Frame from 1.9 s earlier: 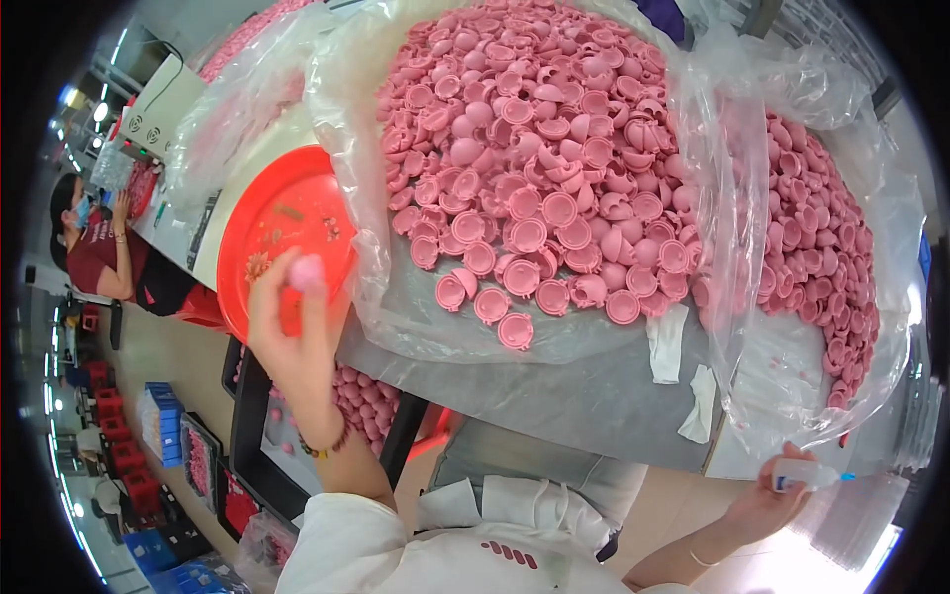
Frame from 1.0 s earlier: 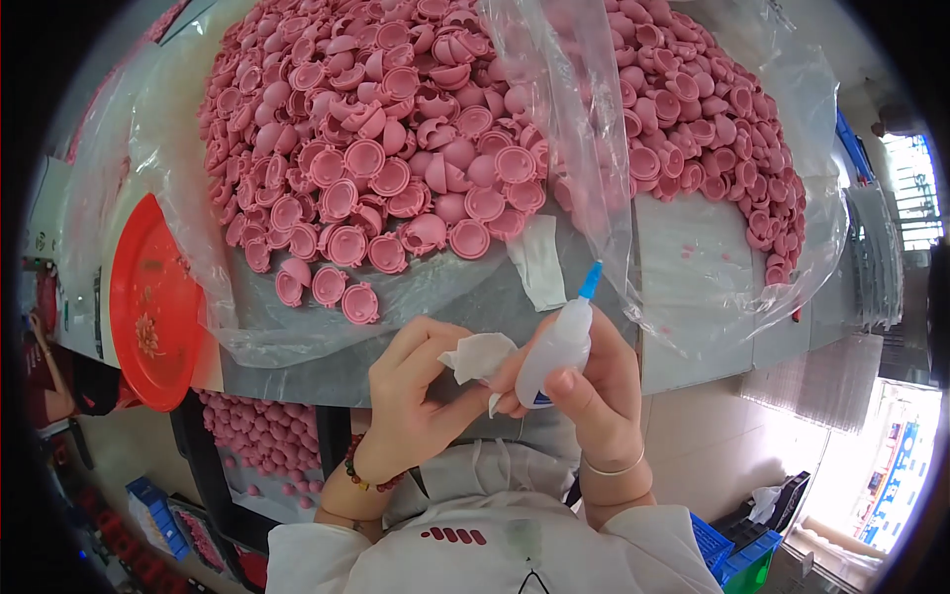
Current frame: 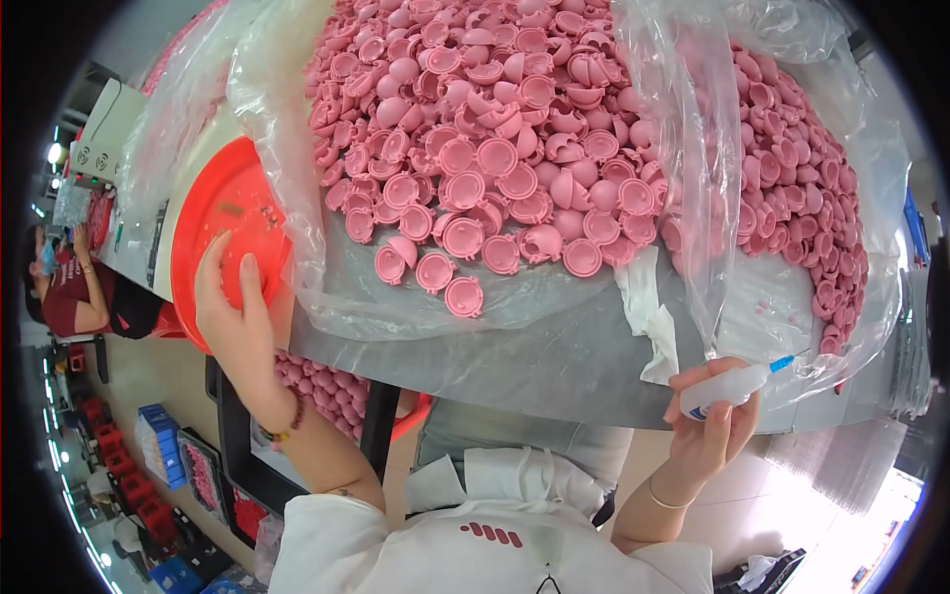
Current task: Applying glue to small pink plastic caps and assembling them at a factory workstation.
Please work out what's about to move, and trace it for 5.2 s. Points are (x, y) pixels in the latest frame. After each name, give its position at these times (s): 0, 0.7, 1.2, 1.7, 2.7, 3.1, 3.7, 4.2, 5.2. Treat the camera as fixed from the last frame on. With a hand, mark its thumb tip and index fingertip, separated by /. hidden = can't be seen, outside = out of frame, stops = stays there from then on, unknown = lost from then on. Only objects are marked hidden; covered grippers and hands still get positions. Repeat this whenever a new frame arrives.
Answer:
glue bottle with blue nozzle: (724, 389) (711, 402) (668, 373) (694, 416) (684, 411) (702, 411) (692, 407) (700, 419) (753, 416)
assembled pink plastic ball: (408, 351) (240, 301) stops
pink rimmed plastic cap: (463, 297) (536, 363) (585, 369) (586, 362) (587, 364) (588, 364) (584, 365) (574, 356) (572, 357)
left hand: (253, 257)/(242, 245) (532, 343)/(523, 319) (584, 384)/(592, 343) (580, 381)/(577, 317) (575, 396)/(590, 326) (574, 398)/(590, 329) (576, 401)/(581, 331) (574, 397)/(549, 326) (572, 405)/(555, 320)
right hand: (733, 401)/(718, 361) (724, 425)/(697, 373) (682, 391)/(657, 346) (692, 488)/(684, 385) (688, 496)/(669, 372) (696, 484)/(685, 369) (659, 450)/(672, 361) (716, 474)/(682, 392) (771, 465)/(773, 378)

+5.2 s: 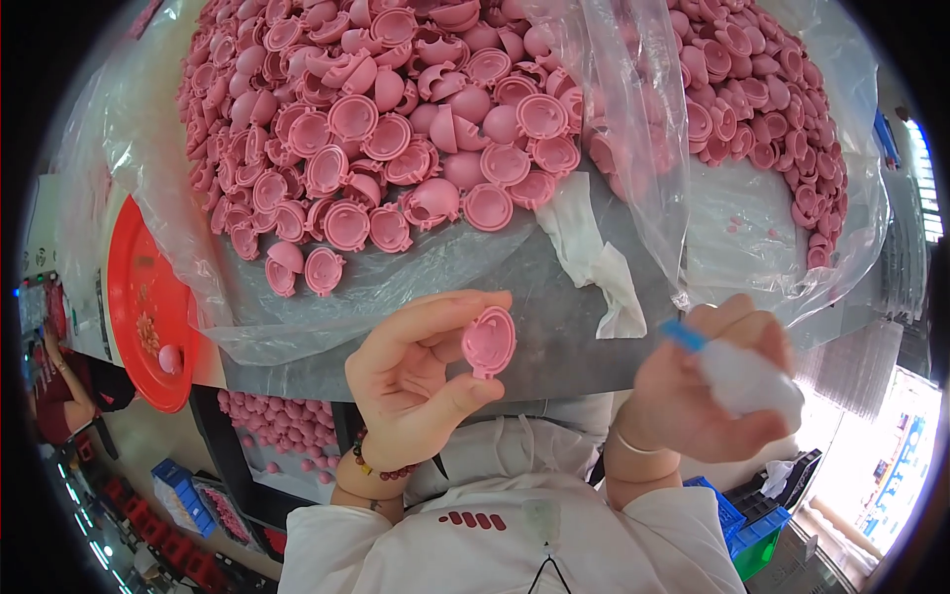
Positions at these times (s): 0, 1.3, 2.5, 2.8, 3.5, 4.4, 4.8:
pink rimmed plastic cap: (488, 342) (477, 343) (452, 344) (424, 354) (442, 318) (507, 357) (492, 362)
pink molded dome cap: hidden hidden (530, 365) (536, 367) (534, 318) (516, 353) (500, 358)
left hand: (502, 400)/(456, 301) (475, 377)/(467, 281) (423, 381)/(442, 265) (376, 384)/(434, 281) (411, 346)/(442, 250) (508, 395)/(500, 306) (495, 410)/(496, 314)
right hand: (771, 441)/(764, 327) (692, 207)/(693, 157) (542, 363)/(547, 331) (539, 378)/(530, 351) (548, 335)/(539, 295) (525, 397)/(534, 356) (500, 363)/(498, 351)

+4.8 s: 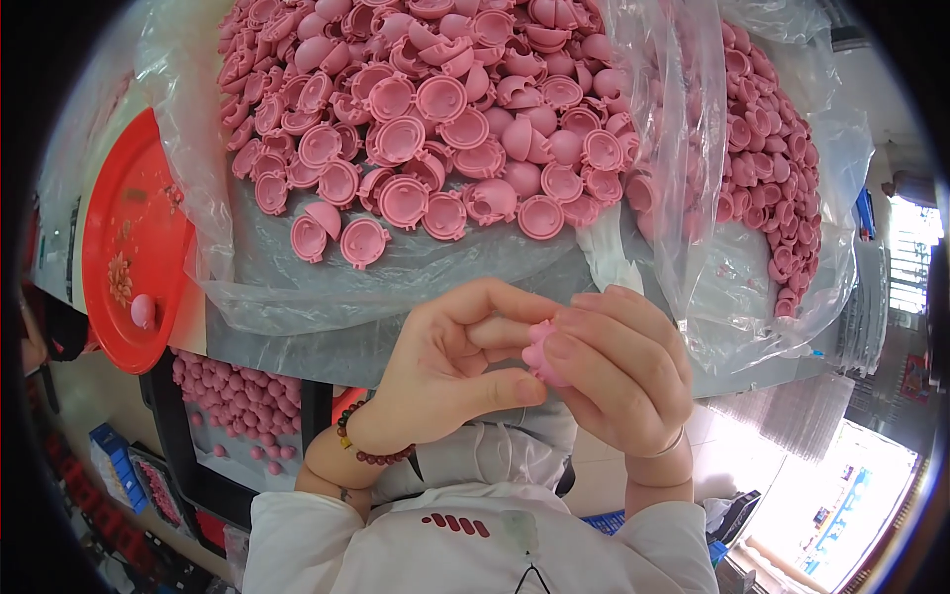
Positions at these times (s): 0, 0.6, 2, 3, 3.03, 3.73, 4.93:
glue bottle with blue nozzle: hidden hidden hidden (716, 373) (707, 373) (667, 367) (718, 379)
pink rimmed plastic cap: (543, 355) (551, 369) (549, 403) (518, 364) (510, 370) (156, 306) (156, 306)
pink molded dome cap: (552, 352) (560, 368) (549, 403) (520, 360) (511, 366) (156, 306) (156, 306)
pink rimmed plastic cap: (307, 238) (307, 238) (307, 238) (307, 238) (307, 238) (307, 238) (566, 353)
left hand: (548, 398)/(548, 312) (546, 408)/(559, 335) (552, 444)/(573, 375) (499, 387)/(536, 335) (498, 397)/(532, 339) (238, 240)/(223, 222) (553, 399)/(558, 317)
right hand: (536, 359)/(555, 345) (565, 354)/(567, 346) (600, 476)/(632, 372) (763, 401)/(733, 334) (733, 406)/(695, 327) (685, 390)/(638, 329) (719, 402)/(719, 304)

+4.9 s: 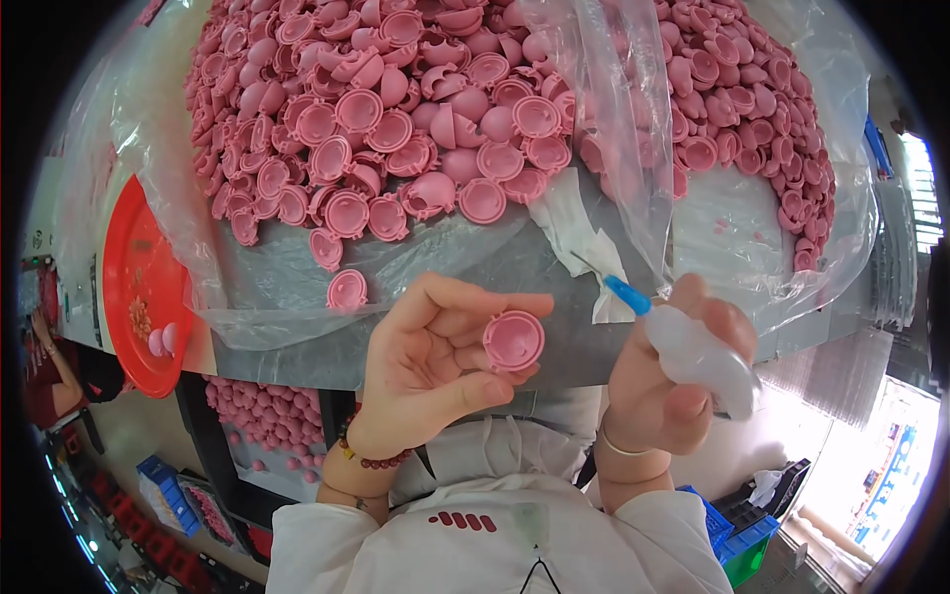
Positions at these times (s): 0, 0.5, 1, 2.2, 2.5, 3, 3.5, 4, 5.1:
glue bottle with blue nozzle: (698, 356) (650, 377) (656, 379) (662, 366) (661, 366) (663, 389) (655, 388) (776, 335) hidden
pink rimmed plastic cap: (514, 340) (519, 340) (518, 341) (519, 343) (516, 344) (501, 338) (500, 337) (503, 335) (489, 327)
left hand: (506, 390)/(501, 303) (504, 380)/(503, 302) (506, 383)/(502, 307) (521, 392)/(502, 316) (514, 385)/(507, 319) (508, 385)/(482, 318) (509, 385)/(486, 316) (505, 383)/(481, 292) (485, 376)/(461, 280)
right hand: (695, 386)/(696, 265) (663, 444)/(612, 332) (669, 455)/(617, 335) (694, 442)/(626, 311) (692, 432)/(623, 310) (699, 464)/(619, 360) (663, 454)/(610, 347) (797, 375)/(786, 300) (681, 208)/(682, 176)

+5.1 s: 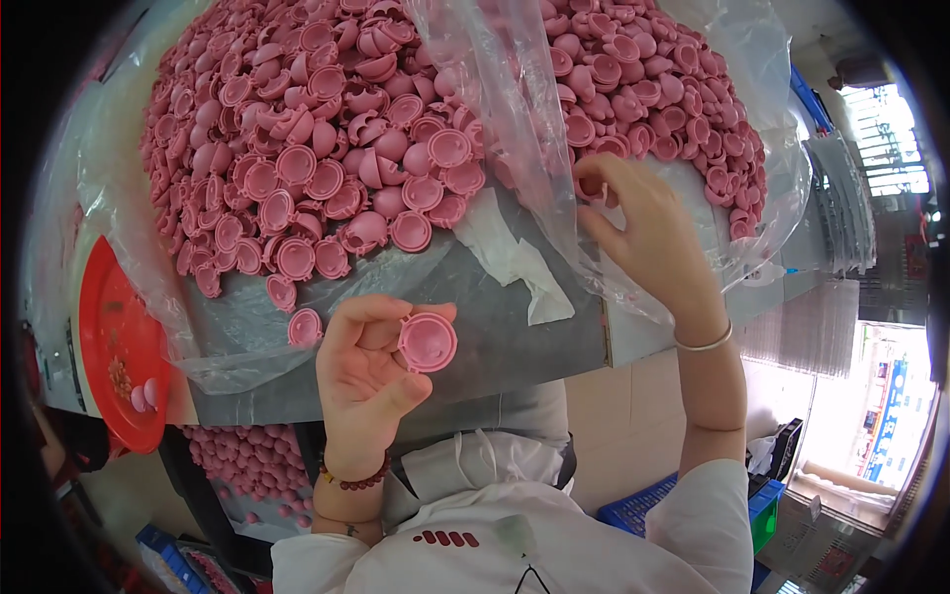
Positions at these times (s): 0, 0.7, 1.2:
pink rimmed plastic cap: (427, 342) (423, 337) (469, 363)
pink molded dome cap: (591, 184) (485, 352) (512, 376)
left hand: (430, 385)/(398, 304) (428, 386)/(387, 303) (472, 404)/(450, 329)
right hand: (598, 205)/(594, 175) (506, 373)/(496, 336) (515, 385)/(524, 331)

